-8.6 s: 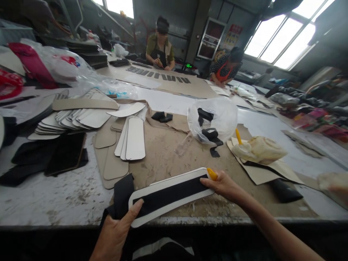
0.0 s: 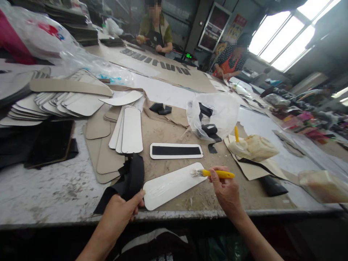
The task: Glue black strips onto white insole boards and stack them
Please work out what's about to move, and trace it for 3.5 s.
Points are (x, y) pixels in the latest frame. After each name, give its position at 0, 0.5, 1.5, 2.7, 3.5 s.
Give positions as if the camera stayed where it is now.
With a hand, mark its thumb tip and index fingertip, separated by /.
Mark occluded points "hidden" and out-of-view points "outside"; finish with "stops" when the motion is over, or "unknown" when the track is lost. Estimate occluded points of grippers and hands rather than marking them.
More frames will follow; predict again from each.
yellow-handled glue brush: (212, 174) (205, 194) (171, 196) (210, 181) (170, 178)
black fabric strip: hidden hidden hidden (175, 184) (177, 194)
bundle of black strips: (126, 183) (127, 183) (100, 203) (118, 204) (128, 190)
left hand: (147, 189)/(142, 208) (147, 189)/(140, 209) (121, 196)/(132, 201) (141, 211)/(140, 235) (148, 196)/(149, 218)
right hand: (211, 172)/(211, 171) (204, 191)/(201, 187) (154, 178)/(155, 189) (190, 184)/(188, 179) (165, 187)/(170, 188)

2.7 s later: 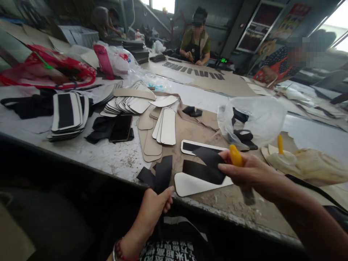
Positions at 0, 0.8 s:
yellow-handled glue brush: (240, 170) (198, 170)
black fabric strip: (207, 167) (203, 185)
bundle of black strips: (159, 176) (165, 169)
left hand: (174, 186)/(172, 204) (179, 177)/(179, 194)
right hand: (221, 167)/(218, 167) (193, 176)/(198, 178)

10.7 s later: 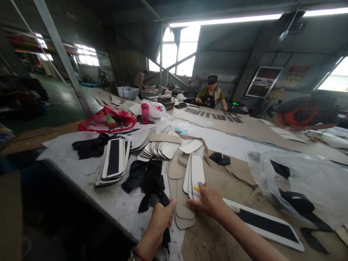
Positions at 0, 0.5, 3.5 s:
yellow-handled glue brush: (209, 196) (203, 192) hidden
right hand: (190, 200)/(198, 191) (181, 193)/(193, 186) unknown

